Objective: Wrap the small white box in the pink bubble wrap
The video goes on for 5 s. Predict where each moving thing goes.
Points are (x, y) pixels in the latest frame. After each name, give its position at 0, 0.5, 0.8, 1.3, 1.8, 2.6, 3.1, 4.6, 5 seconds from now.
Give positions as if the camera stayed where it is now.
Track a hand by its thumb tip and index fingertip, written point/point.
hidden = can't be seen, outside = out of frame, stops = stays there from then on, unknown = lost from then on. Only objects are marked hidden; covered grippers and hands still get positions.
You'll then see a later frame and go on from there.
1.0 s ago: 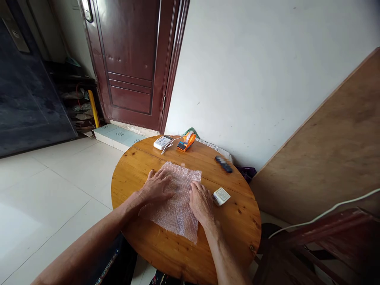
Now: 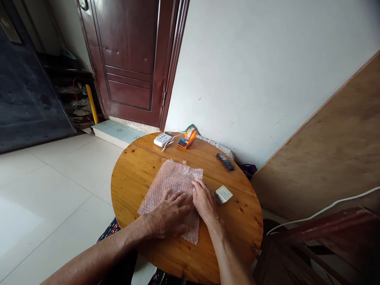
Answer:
pink bubble wrap sheet: (175, 198) (176, 198) (176, 198) (176, 198) (176, 195) (177, 190) (176, 190) (180, 184) (182, 183)
small white box: (223, 194) (223, 194) (218, 191) (188, 188) (191, 188) (181, 187) stops
left hand: (190, 230)/(194, 208) (197, 228)/(197, 205) (197, 227)/(197, 204) (196, 228)/(200, 203) (182, 205)/(183, 189) (178, 209)/(177, 178) (178, 208)/(178, 179) (174, 197)/(170, 175) (171, 189)/(170, 190)
right hand: (196, 189)/(191, 182) (215, 186)/(223, 177) (216, 181)/(220, 181) (187, 179)/(188, 175) (193, 181)/(191, 178) (183, 195)/(181, 178) (182, 196)/(180, 181) (189, 204)/(191, 208) (193, 192)/(191, 195)

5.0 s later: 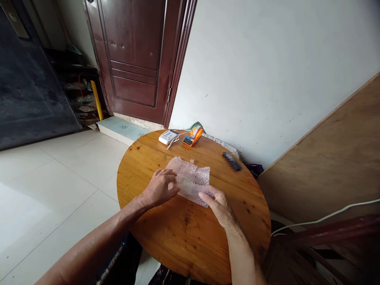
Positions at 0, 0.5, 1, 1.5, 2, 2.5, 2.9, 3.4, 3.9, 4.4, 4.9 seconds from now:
pink bubble wrap sheet: (188, 182) (190, 182) (189, 182) (187, 179) (187, 178) (183, 178) (185, 176) (192, 177) (194, 178) (195, 185) (194, 185)
left hand: (176, 188)/(176, 189) (182, 181)/(184, 180) (181, 180)/(180, 181) (185, 181)/(181, 182) (174, 179)/(179, 173) (167, 168)/(163, 165) (167, 179)/(157, 169) (181, 175)/(177, 179) (181, 188)/(183, 191) (185, 189)/(185, 188) (184, 190)/(188, 186)
right hand: (199, 192)/(197, 194) (199, 189)/(201, 196) (199, 189)/(204, 198) (194, 185)/(188, 184) (187, 186)/(183, 183) (182, 186)/(179, 181) (182, 187)/(178, 177) (182, 187)/(178, 181) (191, 189)/(186, 179) (206, 185)/(210, 187) (200, 190)/(202, 190)

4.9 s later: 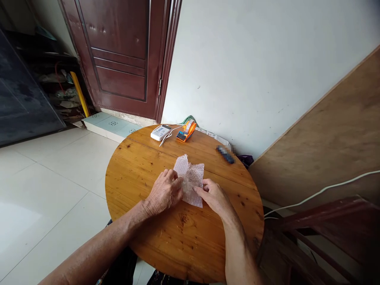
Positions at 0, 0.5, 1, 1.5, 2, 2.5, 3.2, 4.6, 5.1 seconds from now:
pink bubble wrap sheet: (189, 181) (190, 181) (186, 177) (183, 175) (182, 175) (183, 177) (183, 177) (181, 183) (180, 193)
left hand: (179, 188)/(183, 184) (181, 189)/(183, 186) (184, 189)/(184, 187) (179, 187)/(183, 171) (185, 184)/(184, 173) (176, 187)/(184, 176) (179, 189)/(186, 181) (178, 187)/(176, 167) (176, 186)/(179, 185)
right hand: (195, 187)/(197, 186) (196, 188)/(198, 195) (188, 181)/(190, 189) (184, 188)/(180, 181) (184, 193)/(179, 177) (190, 180)/(188, 175) (192, 171)/(194, 168) (187, 185)/(183, 183) (182, 197)/(179, 185)

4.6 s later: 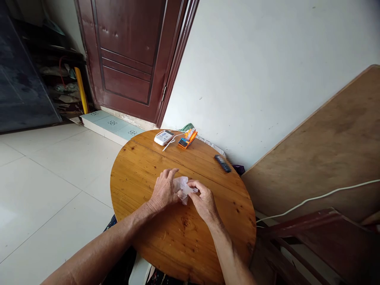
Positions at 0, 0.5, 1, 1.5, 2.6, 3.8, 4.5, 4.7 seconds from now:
pink bubble wrap sheet: (183, 188) (182, 197) (182, 193) stops
left hand: (180, 192)/(179, 172) (178, 191)/(181, 190) (182, 191)/(184, 184) (182, 193)/(182, 176) (176, 180)/(174, 184) (182, 190)/(183, 181) (185, 192)/(186, 185) (186, 188)/(185, 184)
right hand: (190, 191)/(186, 188) (183, 201)/(181, 190) (187, 188)/(185, 193) (184, 181)/(183, 187) (181, 197)/(185, 175) (182, 195)/(183, 176) (187, 175)/(189, 169) (189, 176)/(192, 171)

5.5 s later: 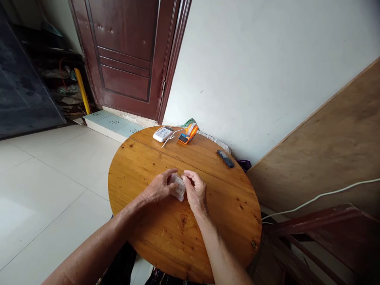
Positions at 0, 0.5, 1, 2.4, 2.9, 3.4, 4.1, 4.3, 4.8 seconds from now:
left hand: (174, 185)/(176, 171) (176, 183)/(179, 179) (175, 182)/(177, 179) (174, 179)/(175, 177) (172, 178)/(173, 172) (174, 179)/(175, 176) stops
right hand: (184, 176)/(182, 173) (183, 178)/(179, 179) (181, 186)/(176, 182) (180, 187)/(177, 182) (186, 186)/(185, 179) (187, 176)/(187, 169) (182, 170)/(180, 163) (181, 178)/(176, 175) (185, 188)/(176, 179)

